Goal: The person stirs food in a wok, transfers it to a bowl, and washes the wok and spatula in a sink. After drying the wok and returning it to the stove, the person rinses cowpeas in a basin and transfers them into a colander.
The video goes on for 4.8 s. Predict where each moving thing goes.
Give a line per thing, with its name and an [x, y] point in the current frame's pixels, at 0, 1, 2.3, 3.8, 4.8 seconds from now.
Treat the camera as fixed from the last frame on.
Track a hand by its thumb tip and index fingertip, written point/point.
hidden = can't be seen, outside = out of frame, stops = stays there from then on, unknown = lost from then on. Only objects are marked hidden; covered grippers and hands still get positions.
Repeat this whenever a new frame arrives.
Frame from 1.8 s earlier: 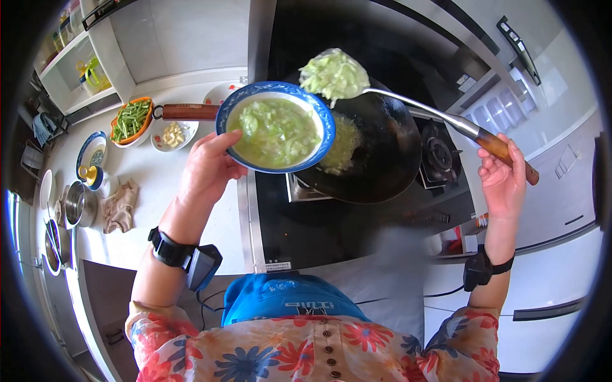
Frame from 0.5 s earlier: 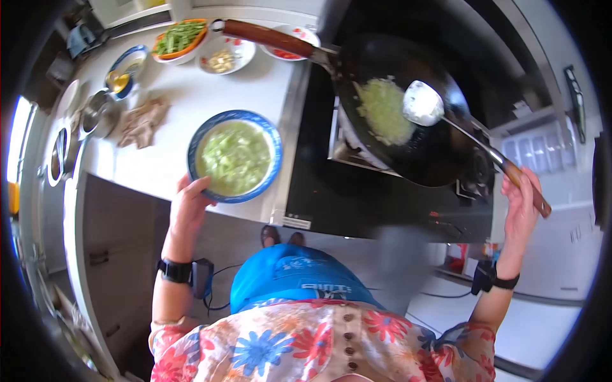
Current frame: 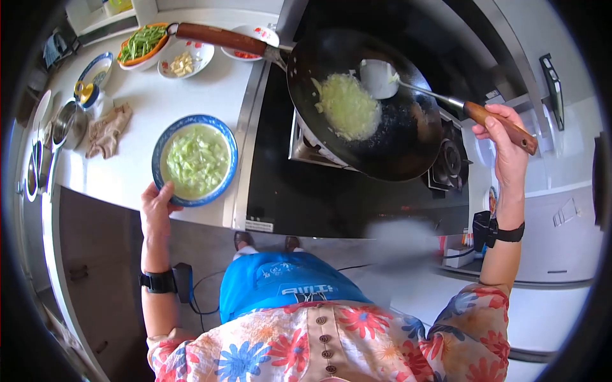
blue-rimmed bowl of green vegetables: [195, 160] [248, 182] [202, 159] [316, 78] [237, 117]
metal spatula with wooden handle: [442, 97] [438, 120] [485, 117] [478, 133] [446, 100]
left hand: [170, 181]/[173, 180] [332, 236]/[329, 236] [173, 191]/[176, 185] [264, 78]/[275, 87] [171, 137]/[187, 123]
right hand: [491, 119]/[488, 107] [479, 149]/[474, 140] [535, 108]/[527, 105] [537, 217]/[540, 193] [480, 111]/[475, 102]

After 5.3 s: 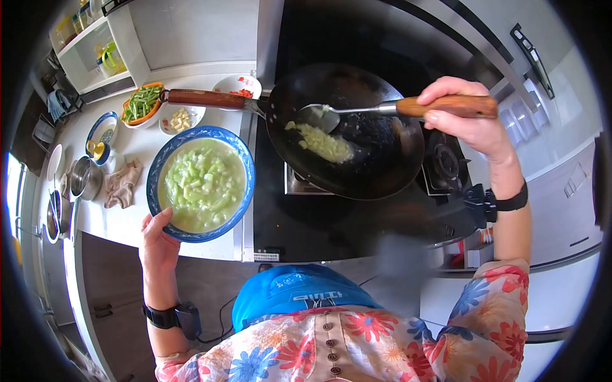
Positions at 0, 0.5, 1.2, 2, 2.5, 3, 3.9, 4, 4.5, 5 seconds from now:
blue-rimmed bowl of green vegetables: [201, 184] [204, 186] [215, 193] [221, 183] [236, 161] [246, 147] [219, 179] [220, 182] [221, 187] [224, 188]
metal spatula with wooden handle: [382, 109] [395, 123] [405, 105] [382, 131] [404, 106] [398, 125] [396, 109] [394, 93] [367, 86] [443, 115]
left hand: [166, 211]/[173, 199] [168, 212]/[176, 200] [180, 216]/[187, 204] [183, 208]/[190, 195] [193, 183]/[204, 171] [207, 162]/[218, 159] [181, 199]/[190, 189] [183, 202]/[191, 192] [186, 204]/[193, 194] [189, 202]/[196, 193]
right hand: [434, 116]/[426, 106] [453, 139]/[447, 127] [456, 74]/[441, 65] [438, 133]/[429, 133] [493, 126]/[478, 116] [518, 197]/[514, 169] [455, 127]/[451, 116] [442, 114]/[437, 104] [411, 102]/[402, 93] [488, 78]/[483, 80]

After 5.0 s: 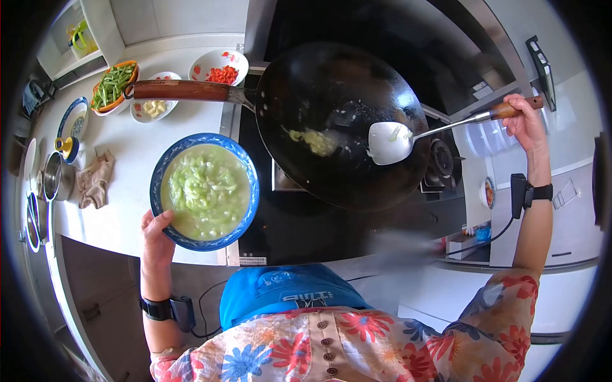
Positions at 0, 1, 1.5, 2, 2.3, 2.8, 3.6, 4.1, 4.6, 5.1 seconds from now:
blue-rimmed bowl of green vegetables: [205, 192] [211, 181] [207, 184] [213, 184] [213, 185] [216, 184] [178, 200] stops
metal spatula with wooden handle: [457, 123] [379, 101] [360, 161] [442, 127] [431, 110] [379, 107] [267, 217] [256, 230] [244, 235] [250, 215]
left hand: [166, 213]/[173, 199] [174, 201]/[182, 187] [171, 203]/[179, 191] [174, 203]/[182, 191] [177, 207]/[182, 192] [179, 203]/[185, 191] [157, 223]/[164, 220] [167, 254]/[189, 258] [288, 296]/[302, 288] [262, 310]/[285, 255]
right hand: [514, 98]/[507, 97] [470, 65]/[455, 63] [512, 256]/[527, 225] [512, 127]/[503, 122] [493, 89]/[485, 87] [464, 82]/[450, 80] [334, 296]/[336, 289] [334, 318]/[319, 323] [329, 313]/[314, 319] [301, 305]/[303, 294]

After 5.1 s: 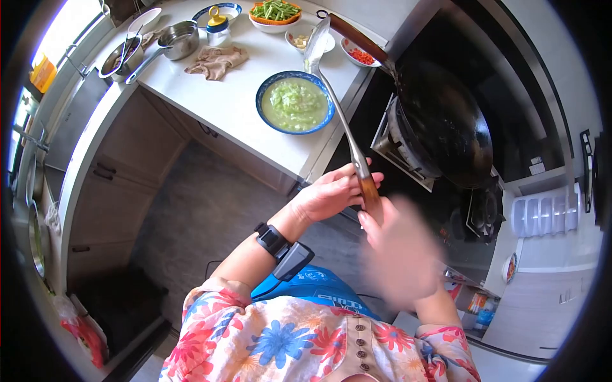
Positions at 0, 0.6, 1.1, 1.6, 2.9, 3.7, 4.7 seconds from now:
blue-rimmed bowl of green vegetables: [295, 102] [295, 102] [295, 102] [295, 102] [296, 102] [338, 150] [491, 273]
metal spatula with wooden handle: [349, 138] [331, 152] [353, 143] [426, 133] [451, 151] stops
left hand: [344, 177]/[373, 162] [323, 159]/[365, 161] [313, 158]/[365, 162] [308, 169]/[325, 167] [263, 78]/[268, 81] [298, 118]/[300, 118] [495, 258]/[493, 257]
right hand: [361, 213]/[366, 207] [341, 222]/[346, 216] [359, 233]/[364, 227] [407, 222]/[414, 223] [339, 131]/[333, 136] [372, 167]/[363, 174] [500, 284]/[495, 284]

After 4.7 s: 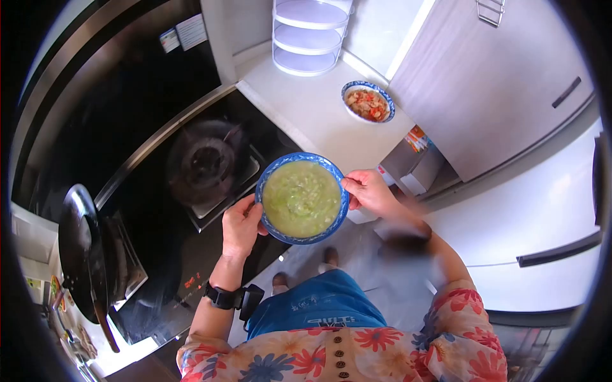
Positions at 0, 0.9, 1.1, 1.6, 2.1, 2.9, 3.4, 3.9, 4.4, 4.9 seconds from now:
blue-rimmed bowl of green vegetables: [302, 199] [332, 133] [330, 134] [323, 132] [319, 121] [305, 126] stops
metal spatula with wooden handle: [93, 286] [93, 286] [93, 286] [93, 286] [93, 286] [93, 286] [93, 286] [96, 297] [102, 304] [87, 330]
black wok with wooden handle: [81, 250] [81, 250] [81, 250] [81, 250] [81, 250] [81, 250] [81, 250] [92, 259] [90, 259] [72, 313]
blue-rimmed bowl of meat and red peppers: [368, 102] [368, 101] [367, 101] [368, 105] [367, 108] [356, 109] [356, 109] [356, 109] [356, 109] hidden
left hand: [258, 205]/[264, 197] [299, 143]/[297, 139] [298, 144]/[297, 139] [292, 141]/[292, 135] [289, 128]/[285, 123] [152, 375]/[146, 368] [70, 316]/[59, 305] [68, 309]/[64, 300] [98, 356]/[99, 345] unknown
right hand: [342, 181]/[339, 187] [375, 118]/[366, 128] [374, 119]/[368, 128] [372, 123]/[366, 129] [370, 123]/[363, 132] [175, 373]/[180, 376] [119, 334]/[124, 344] [112, 345]/[113, 347] [113, 354]/[114, 356] outside

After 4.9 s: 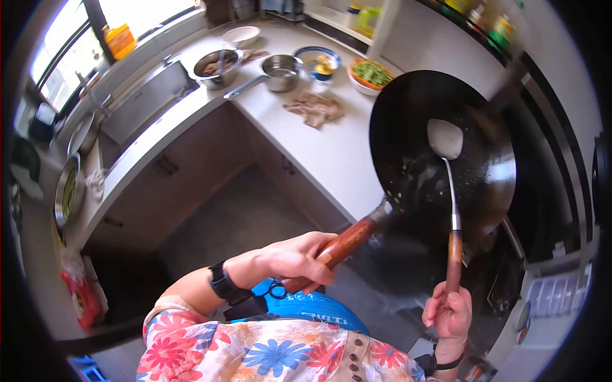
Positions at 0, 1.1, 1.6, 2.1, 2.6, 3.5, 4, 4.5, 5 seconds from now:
metal spatula with wooden handle: [453, 205] [139, 156] [139, 156] [139, 156] [145, 139] [138, 142] [116, 158] [124, 168] [124, 169]
black wok with wooden handle: [442, 158] [123, 126] [130, 136] [133, 137] stops
chrome faucet lever: hidden [85, 92] [107, 96] [112, 94] [112, 94] [112, 94] [112, 94] [112, 94] hidden
small gray scrubbing cloth: hidden hidden [172, 97] [172, 97] [172, 97] [172, 97] [172, 97] [180, 100] [134, 140]
left hand: [335, 283]/[345, 262] [92, 177]/[97, 175] [94, 173]/[100, 173] [96, 178]/[101, 176] [96, 179]/[100, 177] [94, 176]/[98, 175] [90, 148]/[93, 150] [99, 157]/[102, 160] [98, 158]/[101, 161]
right hand: [456, 294]/[439, 294] [105, 112]/[112, 116] [111, 84]/[105, 86] [108, 140]/[101, 146] [127, 135]/[133, 137] [118, 132]/[125, 136] [91, 147]/[94, 155] [180, 100]/[180, 96] [136, 138]/[135, 140]

